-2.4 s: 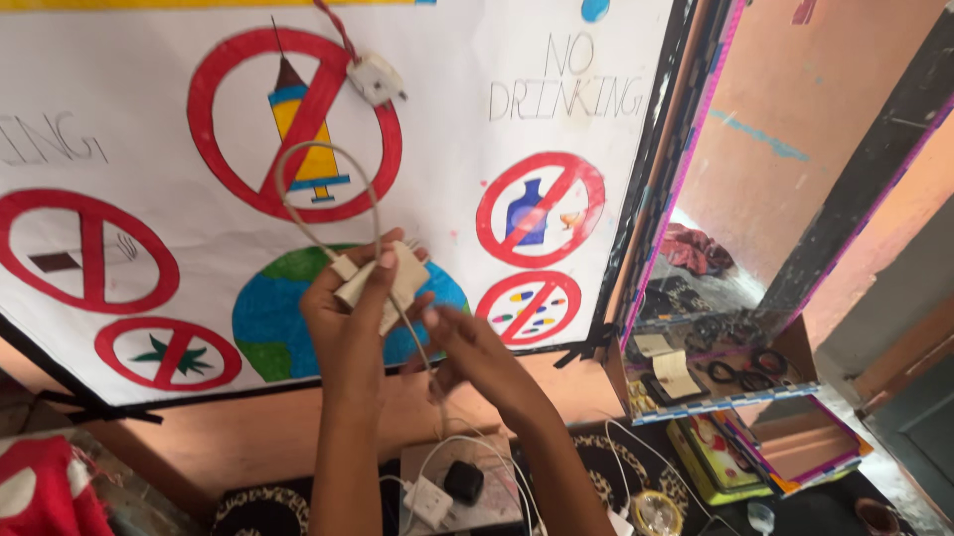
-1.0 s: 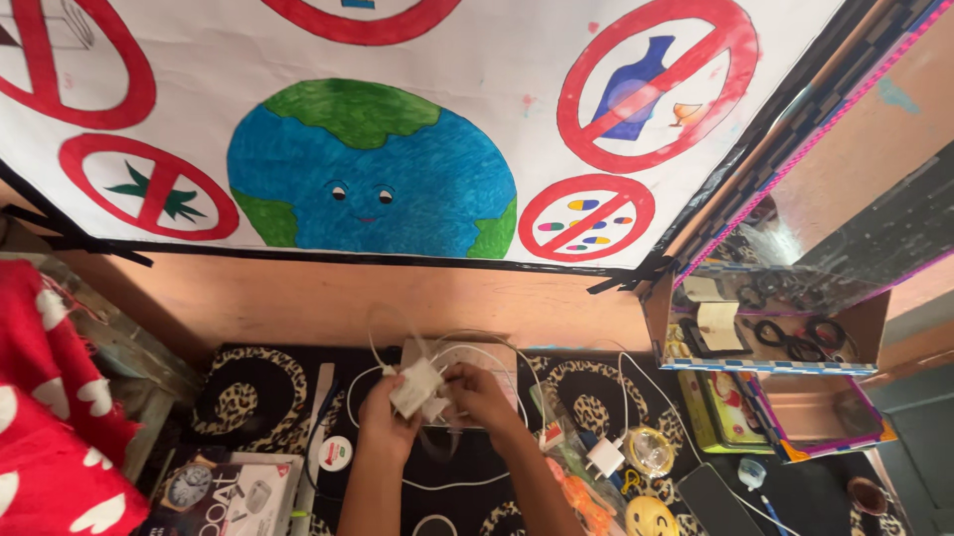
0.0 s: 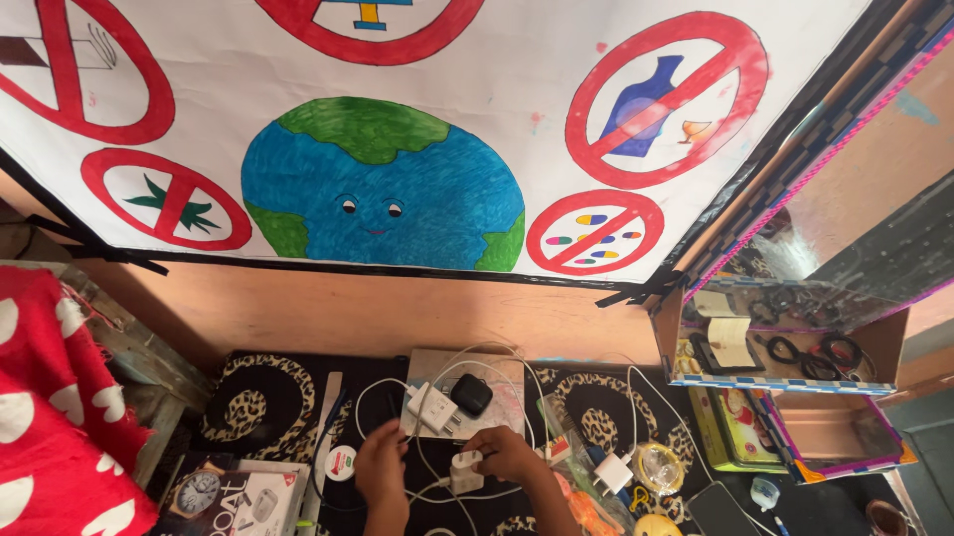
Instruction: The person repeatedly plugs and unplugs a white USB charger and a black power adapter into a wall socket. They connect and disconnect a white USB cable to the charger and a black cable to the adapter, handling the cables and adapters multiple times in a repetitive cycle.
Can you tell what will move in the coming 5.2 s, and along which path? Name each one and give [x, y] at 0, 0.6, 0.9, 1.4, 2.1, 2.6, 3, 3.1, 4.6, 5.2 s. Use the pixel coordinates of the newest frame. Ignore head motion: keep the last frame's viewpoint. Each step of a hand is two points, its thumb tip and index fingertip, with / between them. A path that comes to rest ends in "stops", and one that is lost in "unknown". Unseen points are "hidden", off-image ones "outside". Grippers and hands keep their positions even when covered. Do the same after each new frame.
white USB charger: [434, 408] [443, 415] [445, 417] [451, 426] [424, 387] [426, 357] [439, 371] [437, 375] [493, 360] [510, 342]
white USB cable: [484, 366] [513, 389] [517, 393] [508, 403] [522, 415] [471, 458] [435, 499] [432, 504] [497, 211] [292, 178]
left hand: [395, 433]/[395, 422] [446, 433]/[433, 395] [442, 406]/[441, 410] [441, 401]/[453, 412] [374, 376]/[408, 373] [353, 367]/[395, 354] [381, 372]/[397, 371] [387, 382]/[396, 377] [447, 334]/[477, 322] [431, 337]/[438, 328]
right hand: [475, 467]/[468, 452] [462, 431]/[464, 385] [460, 437]/[463, 385] [464, 436]/[461, 387] [457, 434]/[464, 416] [461, 346]/[449, 351] [434, 371]/[436, 352] [431, 376]/[434, 356] [475, 407]/[479, 307] [488, 382]/[495, 286]

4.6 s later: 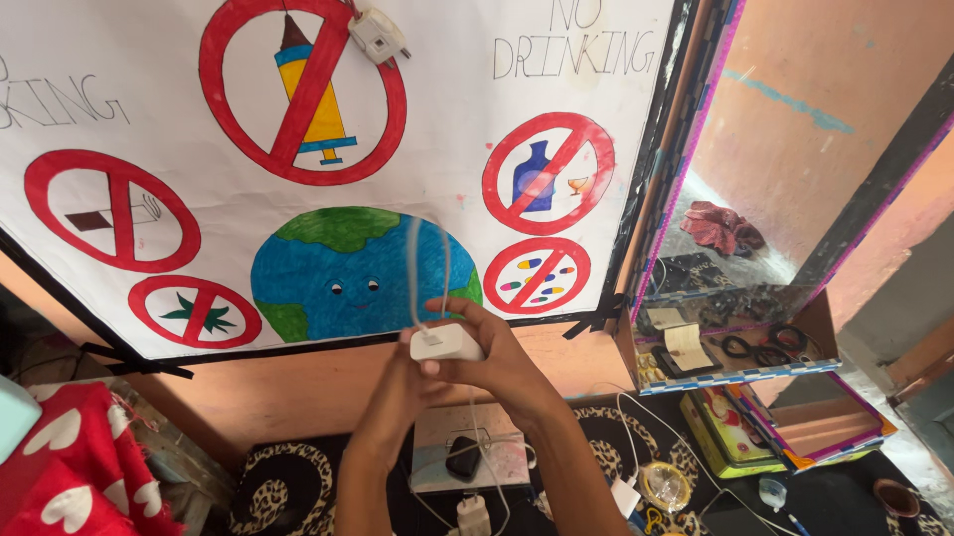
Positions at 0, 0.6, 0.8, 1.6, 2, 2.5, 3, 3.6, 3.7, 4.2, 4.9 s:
white USB charger: [444, 344] [453, 327] [437, 361] [390, 402] hidden hidden hidden [540, 220] [536, 204] outside hidden
white USB cable: [422, 238] [288, 238] [324, 283] [321, 344] [295, 310] [277, 286] [353, 100] [330, 63] [307, 42] outside outside
left hand: [414, 337]/[439, 330] [404, 343]/[409, 337] [376, 289]/[378, 281] [458, 345]/[467, 330] [358, 305]/[383, 300] [301, 280]/[337, 273] [377, 112]/[420, 166] [399, 112]/[436, 222] [396, 120]/[434, 209] outside outside
right hand: [430, 372]/[431, 311] [435, 350]/[438, 293] [421, 386]/[410, 343] [380, 432]/[366, 379] [395, 408]/[383, 373] unknown

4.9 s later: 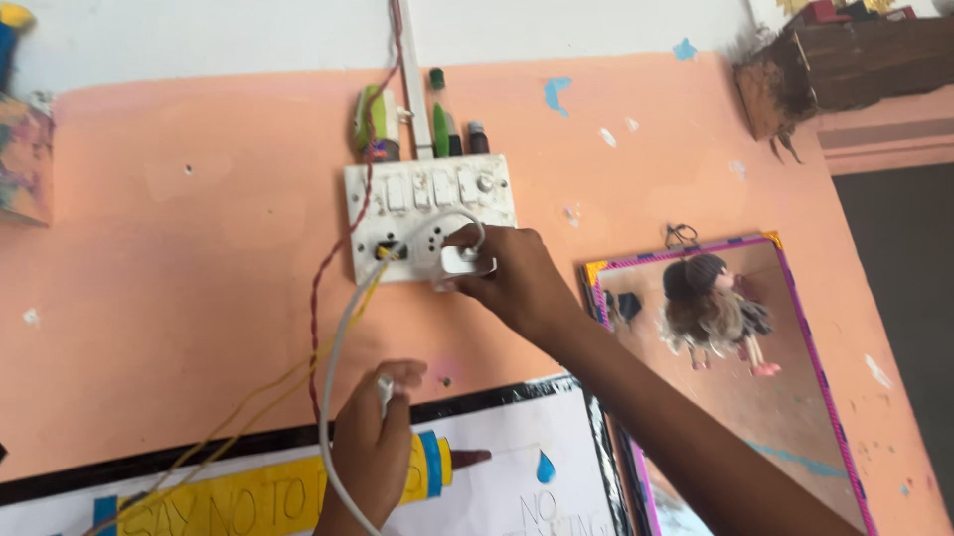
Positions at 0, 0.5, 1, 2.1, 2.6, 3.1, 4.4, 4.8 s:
white USB charger: [465, 262] [444, 221] [445, 225] [445, 222] [433, 221] [447, 213] hidden hidden
white USB cable: [326, 402] [352, 362] [327, 361] [268, 280] [297, 317] [340, 418] outside outside
left hand: [398, 397]/[417, 370] [426, 324]/[415, 263] [430, 311]/[419, 245] [433, 275]/[424, 215] [427, 285]/[422, 218] [471, 382]/[434, 316] outside outside
right hand: [453, 286]/[454, 248] [438, 242]/[440, 209] [441, 247]/[438, 214] [426, 284]/[439, 217] [437, 307]/[445, 217] [464, 401]/[456, 340] outside outside

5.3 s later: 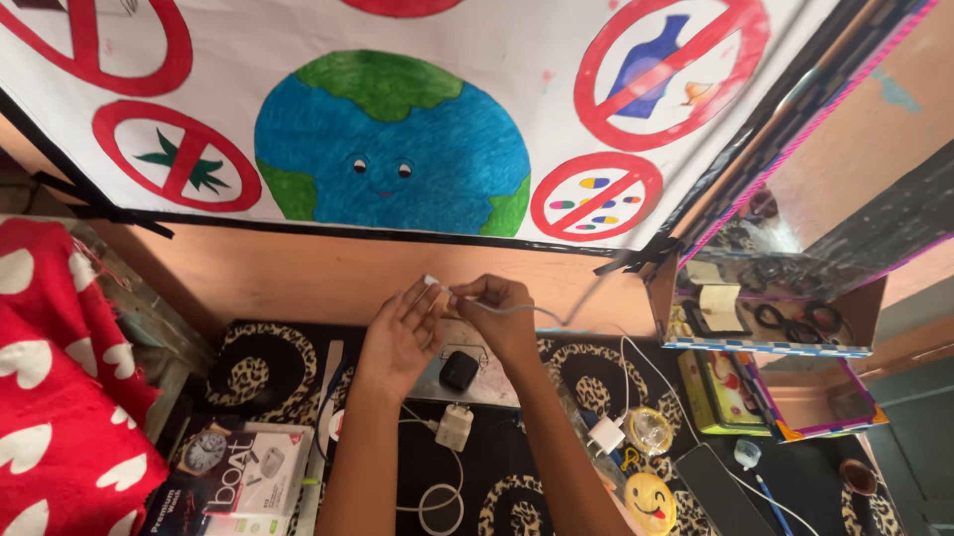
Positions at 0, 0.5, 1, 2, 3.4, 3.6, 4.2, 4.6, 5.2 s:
white USB cable: [596, 290] [593, 247] [601, 245] [622, 255] [816, 402] [662, 423] [628, 467] outside outside
blue neckband earphones: [326, 405] [326, 405] [331, 407] [334, 377] [371, 332] [407, 266] [587, 204] [570, 264] hidden
left hand: [399, 293]/[425, 282] [366, 396]/[368, 389] [405, 442]/[390, 436] [374, 416]/[360, 409] [396, 377]/[392, 367] [423, 294]/[426, 275] [513, 305]/[497, 215] [584, 436]/[591, 366] outside
right hand: [456, 301]/[456, 294] [469, 331]/[460, 328] [450, 351]/[443, 353] [458, 345]/[439, 347] [460, 314]/[441, 306] [462, 299]/[450, 303] [623, 329]/[562, 344] [691, 430]/[602, 361] outside

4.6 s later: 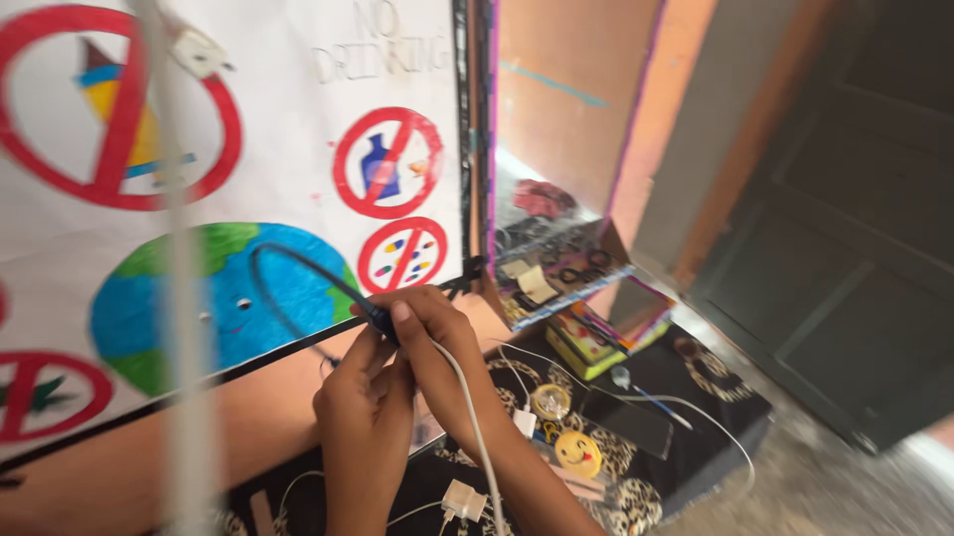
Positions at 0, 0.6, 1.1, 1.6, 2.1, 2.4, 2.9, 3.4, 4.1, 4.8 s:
white USB cable: [474, 424] outside outside outside outside outside [815, 400] [674, 283] [454, 296] [506, 193]
blue neckband earphones: [291, 258] outside outside hidden hidden hidden outside outside outside outside
left hand: [404, 360]/[396, 325] outside/[447, 511] outside unknown
right hand: [396, 300]/[366, 305] outside outside unknown

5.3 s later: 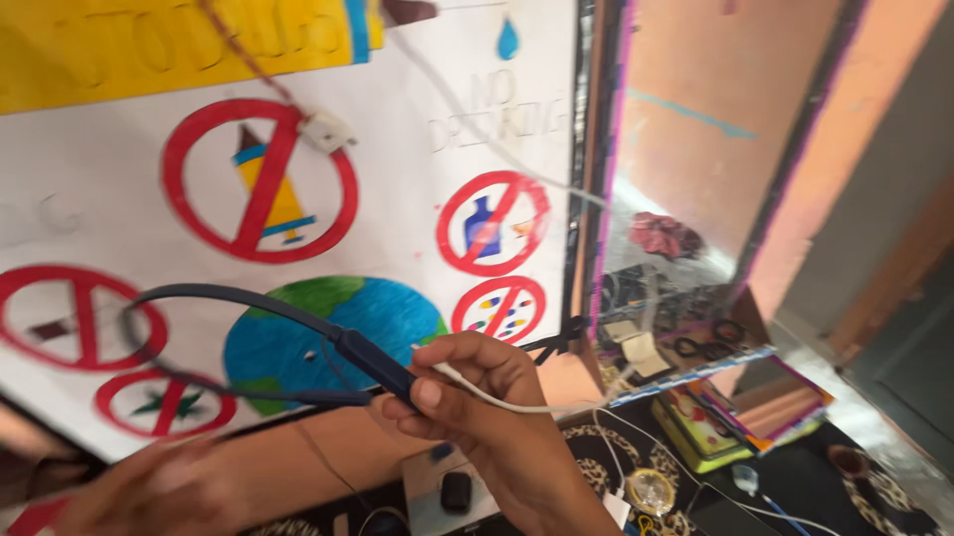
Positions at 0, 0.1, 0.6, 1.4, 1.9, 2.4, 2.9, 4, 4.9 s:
white USB cable: [644, 253] [602, 242] [538, 371] [292, 367] [440, 357] [562, 331] [514, 314] [414, 287] [333, 258]
blue neckband earphones: [209, 293] [198, 266] [250, 222] outside outside [188, 269] [89, 260] outside outside
left hand: [331, 420]/[322, 372] [321, 407]/[331, 377] [214, 380]/[241, 429] [76, 492]/[128, 432] [102, 417]/[157, 358] [251, 304]/[308, 330] [221, 312]/[289, 336] [199, 239]/[251, 284] outside
right hand: [428, 385]/[420, 363] [439, 369]/[431, 348] [467, 327]/[477, 299] [201, 459]/[199, 403] [234, 474]/[206, 446] [336, 424]/[330, 408] [335, 412]/[332, 396] [236, 393]/[251, 376] unknown

